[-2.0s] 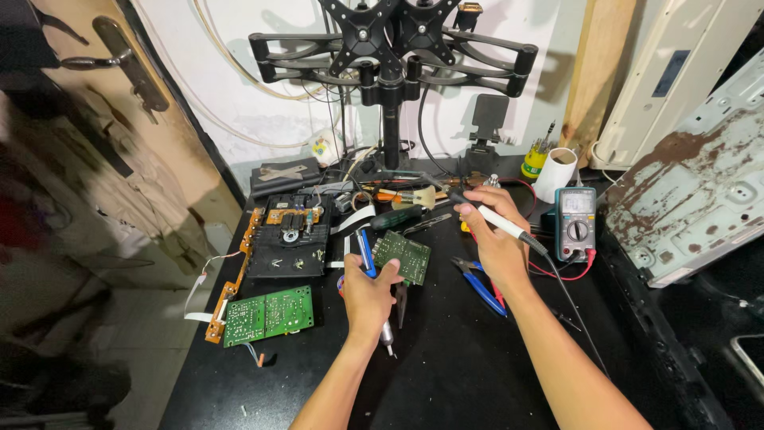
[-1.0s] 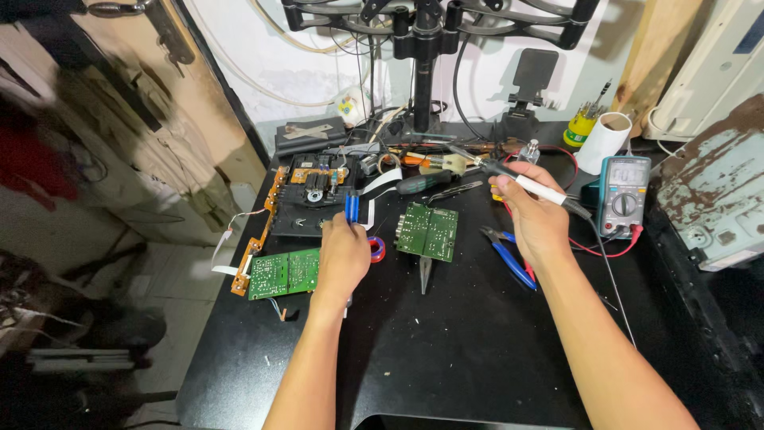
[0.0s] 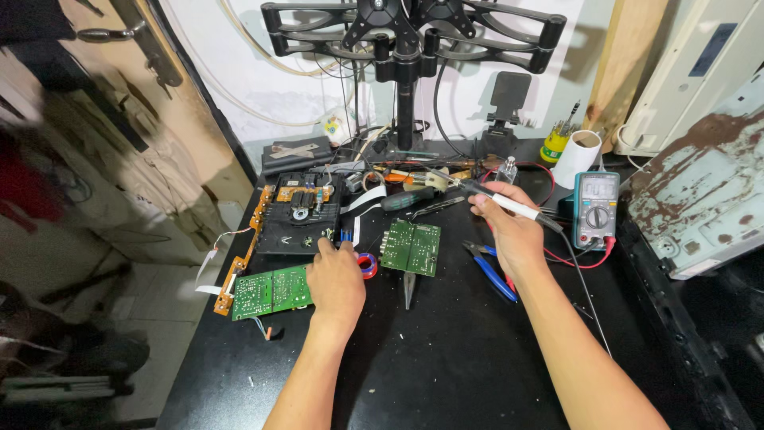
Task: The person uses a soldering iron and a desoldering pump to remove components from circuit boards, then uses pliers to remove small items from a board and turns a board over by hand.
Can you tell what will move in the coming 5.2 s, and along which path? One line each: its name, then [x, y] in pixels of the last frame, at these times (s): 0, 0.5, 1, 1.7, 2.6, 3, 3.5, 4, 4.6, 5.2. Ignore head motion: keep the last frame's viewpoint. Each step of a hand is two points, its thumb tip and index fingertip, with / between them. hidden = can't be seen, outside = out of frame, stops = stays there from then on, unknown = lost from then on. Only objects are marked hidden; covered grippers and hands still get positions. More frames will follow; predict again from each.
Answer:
white-handled soldering iron: [499, 199] [494, 201] [498, 211] [498, 212] stops
blue and silver desoldering pump: [344, 281] [370, 284] stops
red and blue solder wire spool: [366, 265] [374, 261] [363, 237] [386, 226] [394, 231] stops
left hand: [354, 255]/[348, 256] [384, 268]/[372, 250] [366, 245]/[368, 223] [392, 229]/[395, 222] [397, 233]/[399, 222] stops
right hand: [482, 199]/[485, 187] [490, 196]/[485, 192] [486, 204]/[482, 206] [483, 205]/[478, 212] stops

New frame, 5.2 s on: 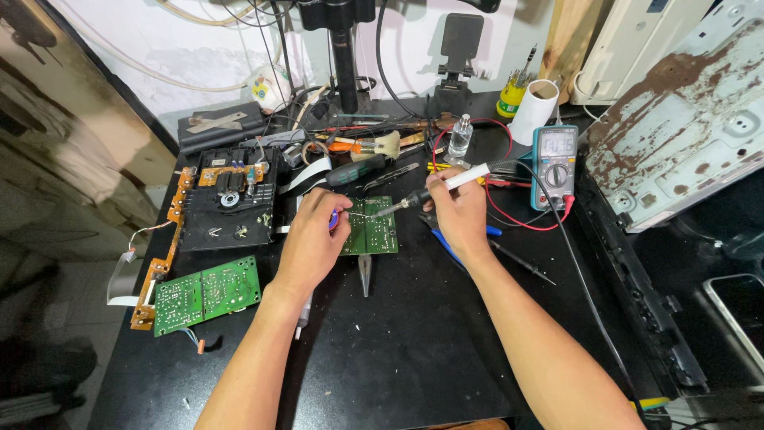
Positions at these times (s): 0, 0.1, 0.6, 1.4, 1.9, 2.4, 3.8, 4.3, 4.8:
white-handled soldering iron: [449, 184] [449, 184] [450, 182] [459, 180] [458, 180] [456, 180] [455, 185] [453, 183] [466, 178]
blue and silver desoldering pump: [308, 294] [308, 294] [308, 294] [308, 294] [308, 294] [299, 276] [295, 172] [253, 175] [155, 201]
red and blue solder wire spool: [333, 220] [334, 220] [330, 220] hidden hidden [312, 230] stops
left hand: [347, 217]/[345, 205] [346, 218]/[346, 204] [343, 216]/[343, 202] [307, 212]/[304, 202] [312, 220]/[309, 201] [324, 263]/[304, 247] [286, 174]/[283, 167] [198, 170]/[254, 175] [213, 174]/[241, 188]
right hand: [430, 179]/[429, 183] [431, 179]/[429, 183] [433, 177]/[432, 183] [440, 171]/[437, 177] [440, 171]/[437, 177] [438, 174]/[434, 179] [436, 176]/[433, 182] [436, 176]/[432, 182] [450, 168]/[443, 174]

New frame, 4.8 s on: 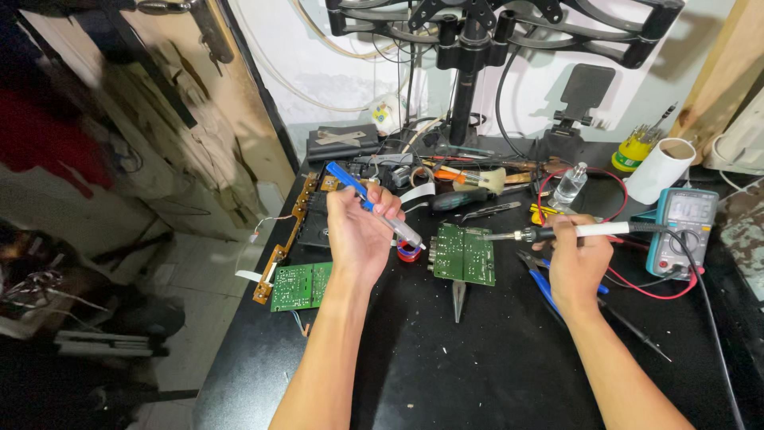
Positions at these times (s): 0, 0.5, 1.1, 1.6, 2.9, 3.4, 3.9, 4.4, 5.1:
white-handled soldering iron: [578, 231] [577, 233] [577, 233] [580, 235] [561, 237] stops
blue and silver desoldering pump: [376, 207] [374, 210] [374, 208] [370, 204] [400, 203] [423, 205] [427, 208] stops
left hand: [350, 186]/[369, 202] [349, 191]/[364, 204] [348, 189]/[365, 198] [338, 192]/[353, 196] [391, 196]/[389, 183] [413, 202]/[403, 187] [420, 209]/[411, 192] stops
right hand: [561, 218]/[552, 222] [561, 220]/[551, 225] [558, 220]/[550, 224] [562, 221]/[553, 226] [545, 225]/[538, 232] [540, 225]/[535, 231] stops

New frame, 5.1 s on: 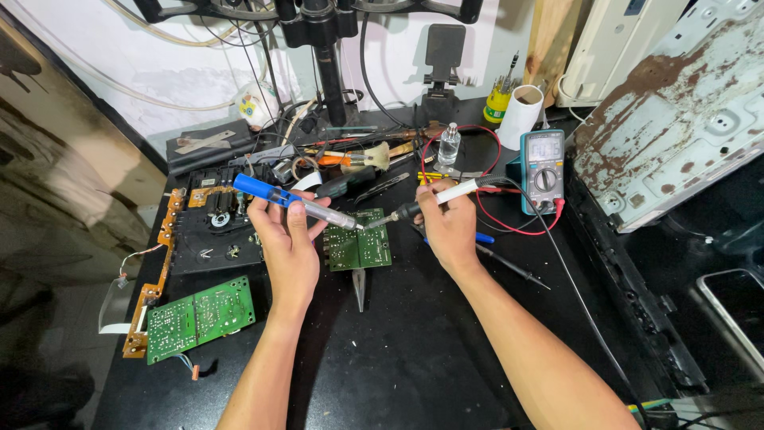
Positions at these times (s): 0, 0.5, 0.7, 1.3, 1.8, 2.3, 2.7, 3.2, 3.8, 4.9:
blue and silver desoldering pump: [298, 203] [300, 204] [300, 204] [260, 196] [235, 211] [246, 212] [279, 202] [298, 204] stops
left hand: [297, 203]/[282, 189] [298, 205]/[283, 191] [299, 204]/[284, 192] [249, 197]/[236, 176] [150, 214]/[230, 211] [210, 203]/[236, 206] [273, 197]/[275, 180] [293, 199]/[284, 183] [295, 202]/[285, 188] [301, 204]/[291, 193]
right hand: [420, 190]/[419, 196] [421, 190]/[420, 195] [421, 189]/[420, 196] [435, 183]/[430, 191] [430, 187]/[426, 195] [432, 189]/[427, 195] [429, 190]/[425, 200] stops

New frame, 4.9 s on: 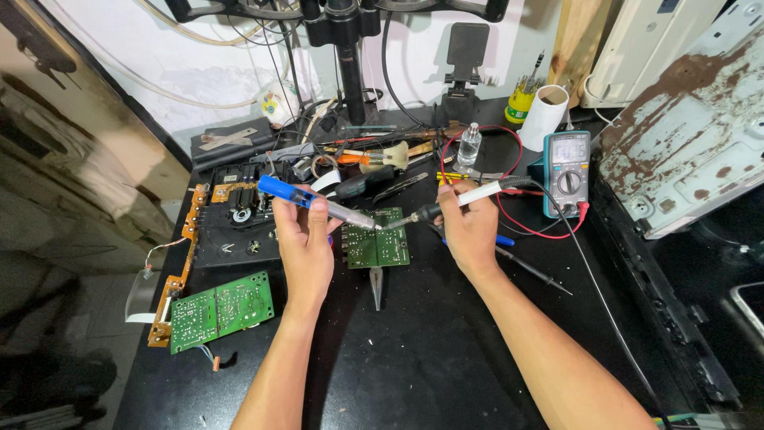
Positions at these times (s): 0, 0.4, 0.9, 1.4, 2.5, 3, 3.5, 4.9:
white-handled soldering iron: [461, 199] [461, 199] [461, 199] [461, 197] [414, 210] [411, 210] [418, 207] [402, 189]
blue and silver desoldering pump: [320, 204] [319, 204] [319, 204] [321, 204] [255, 219] [314, 256] [311, 245] [343, 253]
square green circuit board: [376, 238] [376, 238] [376, 238] [376, 238] [374, 237] [374, 239] [372, 231] [349, 202]
left hand: [319, 200]/[309, 189] [317, 201]/[307, 189] [317, 201]/[309, 189] [321, 200]/[313, 191] [232, 198]/[243, 207] [323, 215]/[329, 228] [338, 227]/[333, 226] [311, 209]/[349, 205]
right hand: [442, 189]/[440, 198] [442, 188]/[440, 198] [441, 189]/[440, 199] [443, 188]/[439, 198] [396, 218]/[394, 193] [389, 233]/[387, 195] [392, 225]/[397, 190] [362, 200]/[371, 176]

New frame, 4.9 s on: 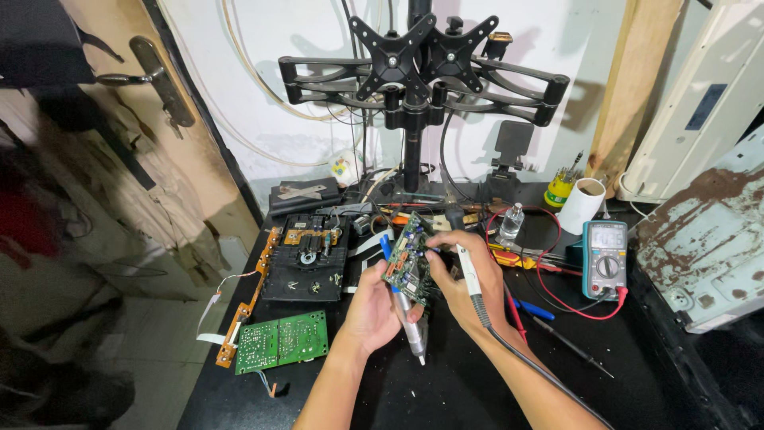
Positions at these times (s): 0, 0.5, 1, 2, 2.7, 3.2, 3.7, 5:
white-handled soldering iron: [463, 253] [467, 257] [468, 258] [468, 267] [480, 251] [485, 248] [502, 246] [500, 210]
blue and silver desoldering pump: [401, 301] [404, 296] [406, 297] [408, 301] [410, 296] [411, 296] [403, 294] [344, 322]
square green circuit board: [409, 258] [420, 258] [427, 269] [424, 269] [432, 270] [437, 268] [424, 257] [352, 275]
left hand: [381, 259]/[411, 260] [404, 279]/[418, 255] [417, 292]/[419, 250] [410, 287]/[422, 259] [427, 297]/[422, 250] [426, 294]/[420, 248] [392, 268]/[409, 265] [306, 279]/[344, 273]
right hand: [428, 258]/[440, 240] [434, 259]/[447, 245] [440, 261]/[452, 245] [442, 263]/[451, 249] [447, 261]/[461, 240] [449, 265]/[467, 236] [474, 246]/[485, 232] [494, 199]/[488, 200]

